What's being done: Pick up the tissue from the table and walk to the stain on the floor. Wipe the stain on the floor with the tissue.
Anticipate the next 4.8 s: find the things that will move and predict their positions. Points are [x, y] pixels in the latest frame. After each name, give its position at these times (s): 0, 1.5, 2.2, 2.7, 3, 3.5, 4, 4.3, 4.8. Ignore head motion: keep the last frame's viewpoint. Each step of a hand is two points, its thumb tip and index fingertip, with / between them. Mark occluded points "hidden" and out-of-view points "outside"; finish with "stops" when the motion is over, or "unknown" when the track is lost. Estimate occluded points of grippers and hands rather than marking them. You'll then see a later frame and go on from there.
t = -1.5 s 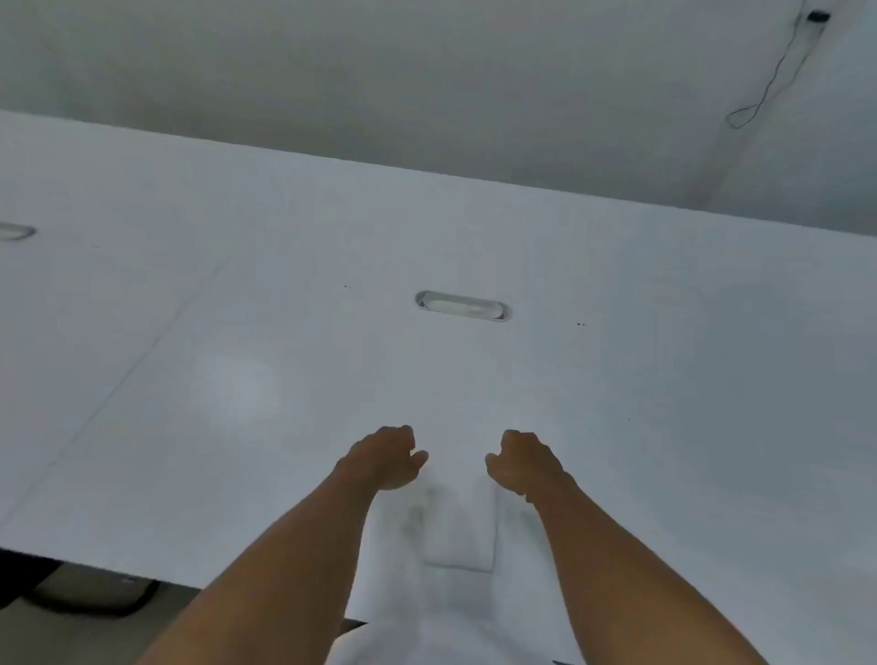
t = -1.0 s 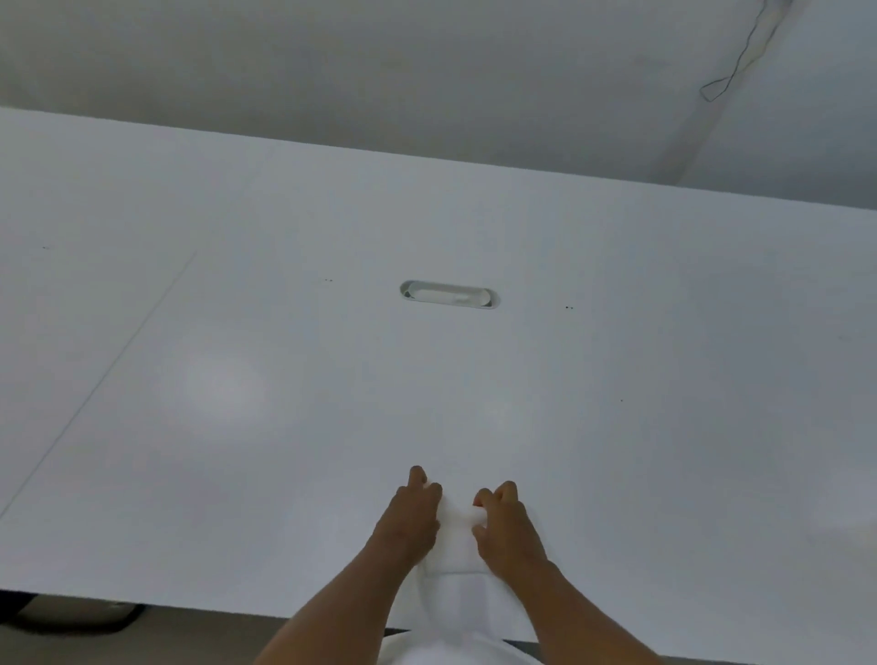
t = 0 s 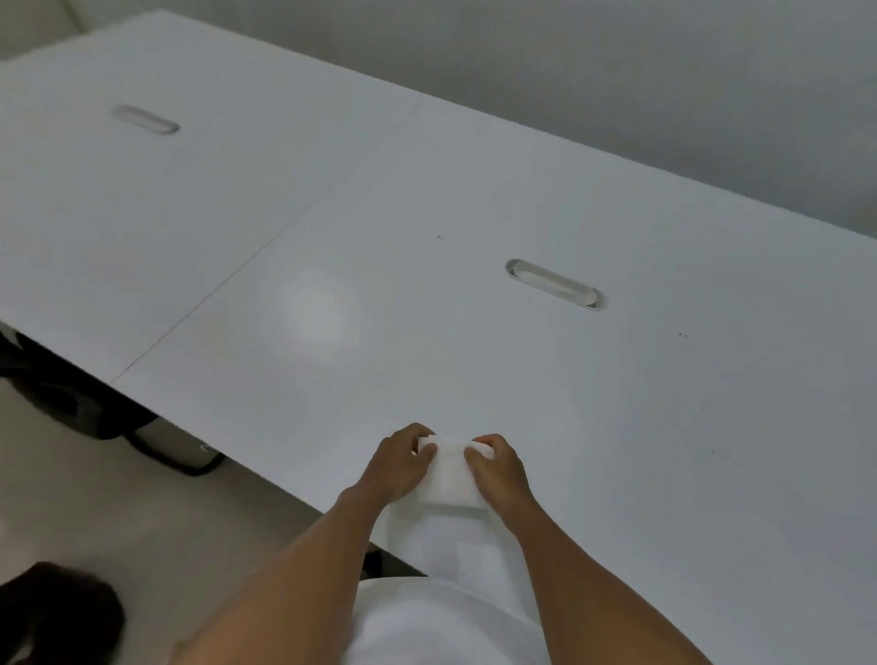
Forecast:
white folded tissue: [451, 472] outside outside [188, 656] [196, 658] outside outside outside outside
left hand: [431, 442]/[435, 437] outside outside [177, 661]/[172, 653] [184, 662]/[175, 657] outside/[188, 656] outside outside outside
right hand: [471, 449]/[469, 448] outside outside [198, 627]/[188, 631] [204, 627]/[196, 630] [207, 660]/[189, 645] outside/[185, 658] outside/[185, 658] outside/[186, 663]

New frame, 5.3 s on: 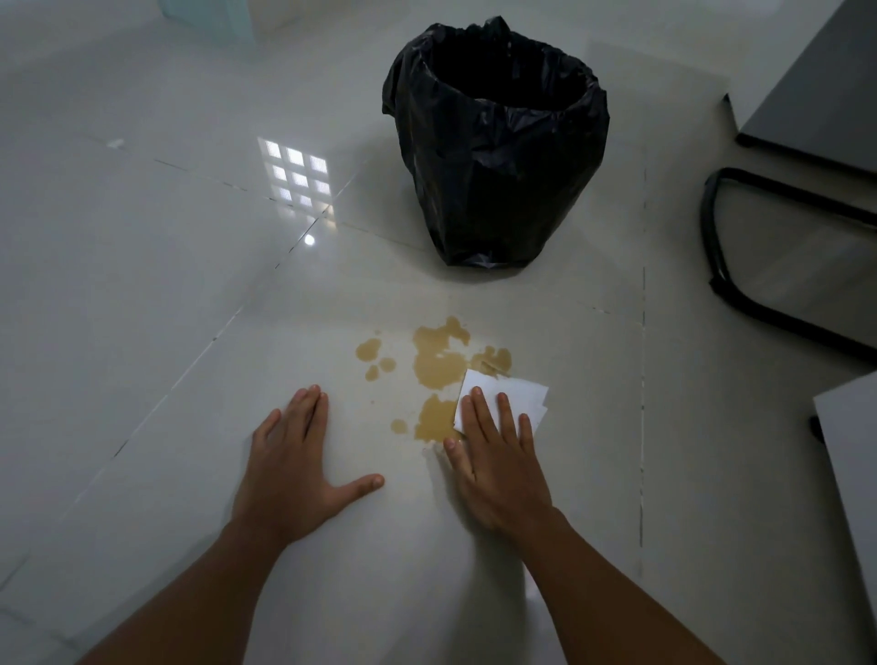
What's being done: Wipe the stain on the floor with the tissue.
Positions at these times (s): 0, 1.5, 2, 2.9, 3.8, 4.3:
white folded tissue: [499, 404] [477, 418] [452, 421] [406, 405] [389, 410] [401, 399]
left hand: [378, 476]/[320, 400] [380, 490]/[318, 394] [380, 503]/[322, 396] [380, 502]/[324, 400] [378, 494]/[324, 400] [379, 492]/[325, 402]
right hand: [451, 440]/[468, 395] [422, 435]/[474, 396] [393, 440]/[446, 403] [384, 427]/[406, 377] [366, 405]/[374, 356] [395, 427]/[387, 406]

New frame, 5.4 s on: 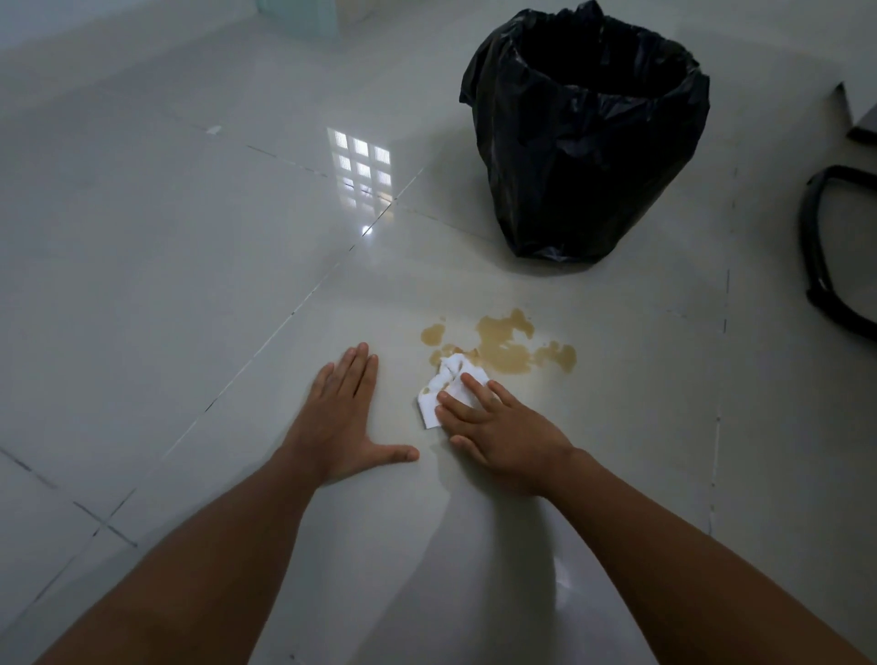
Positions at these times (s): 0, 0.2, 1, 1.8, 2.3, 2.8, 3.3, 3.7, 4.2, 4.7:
white folded tissue: [451, 388] [432, 374] [424, 340] [511, 307] [525, 305] [538, 324] [557, 356] [550, 357] [527, 384] [513, 431]
left hand: [418, 449]/[371, 351] [415, 446]/[371, 356] [417, 440]/[371, 359] [415, 433]/[373, 360] [413, 431]/[371, 361] [411, 428]/[374, 362] [408, 424]/[373, 361] [406, 423]/[372, 361] [408, 425]/[370, 362] [412, 456]/[372, 353]
right hand: [455, 435]/[439, 405] [422, 413]/[415, 380] [417, 371]/[410, 342] [484, 318]/[506, 302] [521, 328]/[507, 315] [540, 342]/[530, 338] [580, 372]/[566, 359] [564, 375]/[560, 368] [544, 401]/[551, 416] [521, 469]/[516, 450]

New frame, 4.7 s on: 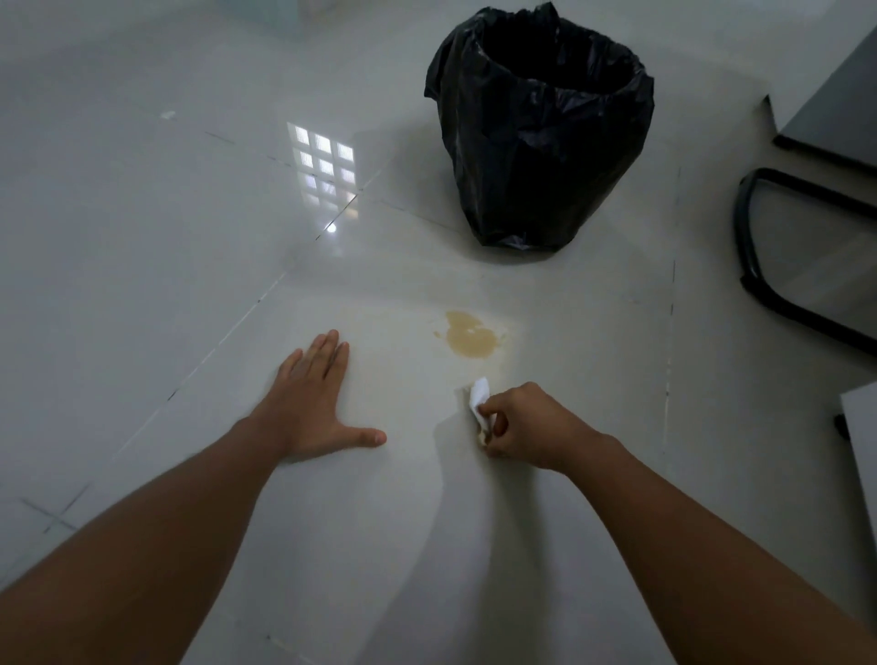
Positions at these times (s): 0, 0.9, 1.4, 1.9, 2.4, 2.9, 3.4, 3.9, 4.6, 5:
white folded tissue: [481, 407] [486, 408] [438, 420] [530, 398] [443, 425] [455, 412] [516, 376] [503, 373] [532, 384] [504, 343]
left hand: [384, 433]/[342, 337] [375, 468]/[341, 352] [375, 464]/[341, 350] [388, 376]/[349, 338] [385, 368]/[354, 335] [390, 368]/[355, 333] [415, 397]/[362, 332] [415, 395]/[363, 335] [409, 386]/[360, 341] [401, 376]/[361, 339]
right hand: [489, 443]/[484, 426] [491, 421]/[490, 426] [431, 426]/[427, 432] [525, 397]/[534, 404] [440, 420]/[452, 430] [451, 403]/[466, 417] [517, 380]/[514, 377] [502, 378]/[504, 377] [529, 366]/[533, 374] [506, 350]/[506, 333]

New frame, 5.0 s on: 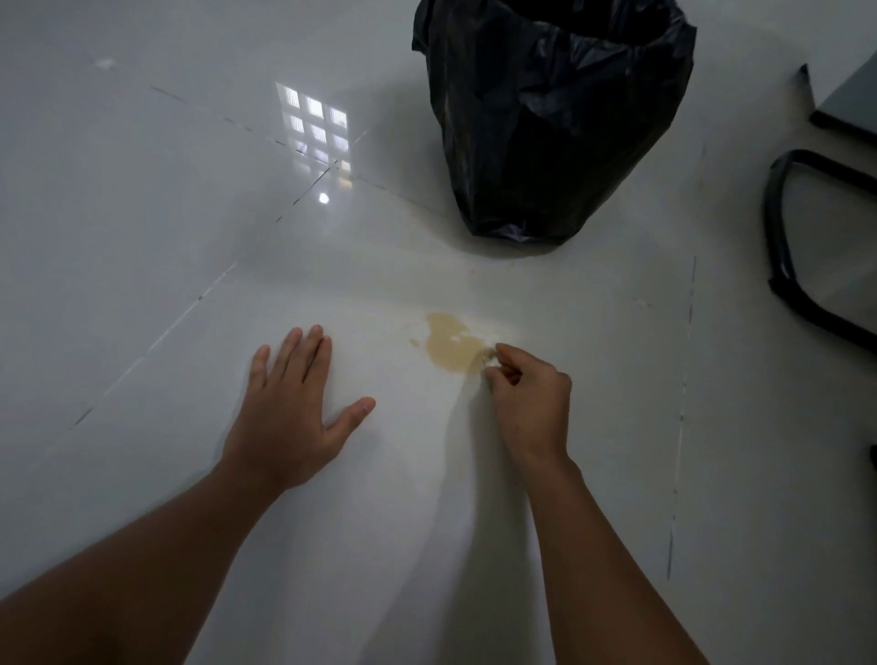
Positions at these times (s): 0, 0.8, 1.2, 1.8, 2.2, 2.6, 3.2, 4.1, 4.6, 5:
white folded tissue: [493, 358] [497, 330] [419, 343] [426, 312] [418, 337] [452, 318] [455, 348] [446, 352] [419, 360] [414, 354]
left hand: [366, 399]/[323, 348] [353, 392]/[323, 343] [352, 389]/[324, 342] [339, 386]/[323, 343] [339, 385]/[325, 343] [336, 385]/[324, 341] [336, 385]/[323, 343] [339, 385]/[322, 342] stops
right hand: [496, 367]/[496, 346] [508, 334]/[500, 324] [434, 349]/[416, 334] [441, 317]/[420, 304] [437, 340]/[416, 322] [462, 325]/[449, 309] [464, 360]/[459, 335] [461, 354]/[442, 341] [428, 360]/[416, 344] [415, 359]/[420, 332]

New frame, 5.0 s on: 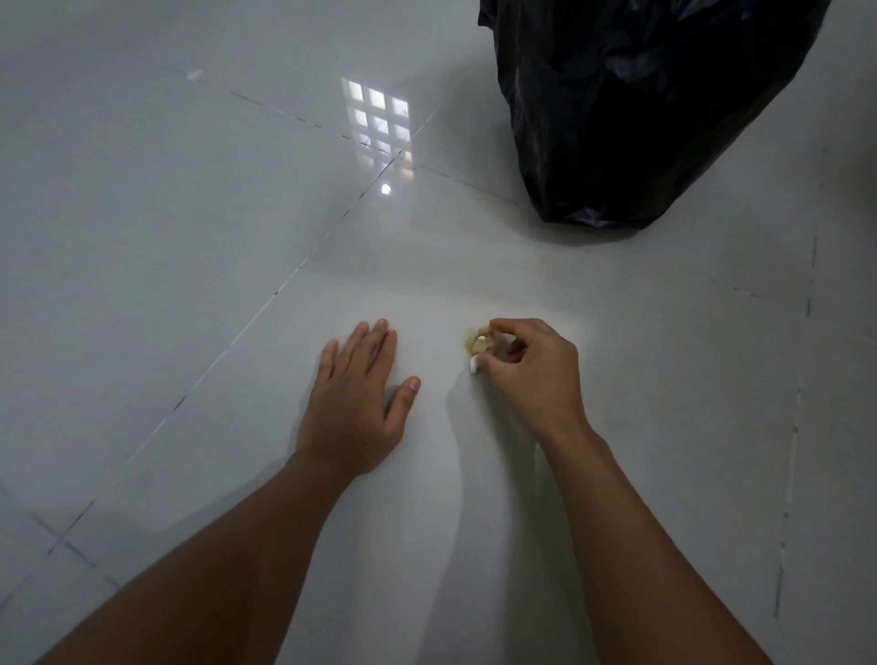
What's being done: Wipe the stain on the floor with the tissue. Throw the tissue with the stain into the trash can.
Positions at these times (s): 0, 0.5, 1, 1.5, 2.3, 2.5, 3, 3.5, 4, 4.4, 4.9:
white folded tissue: [480, 350] [476, 348] [473, 340] [466, 315] [468, 306] [471, 340] [533, 326] hidden hidden hidden hidden
left hand: [409, 381]/[389, 336] [410, 381]/[388, 335] [410, 379]/[389, 333] [409, 378]/[389, 333] [407, 382]/[388, 334] [403, 384]/[388, 334] [409, 385]/[389, 336] [411, 386]/[388, 336] [410, 386]/[388, 337] [424, 407]/[388, 338] [440, 416]/[387, 334]
right hand: [481, 355]/[487, 326] [467, 357]/[476, 328] [465, 342]/[477, 329] [470, 315]/[466, 320] [480, 306]/[467, 299] [480, 337]/[466, 328] [524, 320]/[524, 321] [538, 355]/[534, 329] [483, 324]/[510, 282] [470, 389]/[479, 338] [427, 318]/[453, 282]

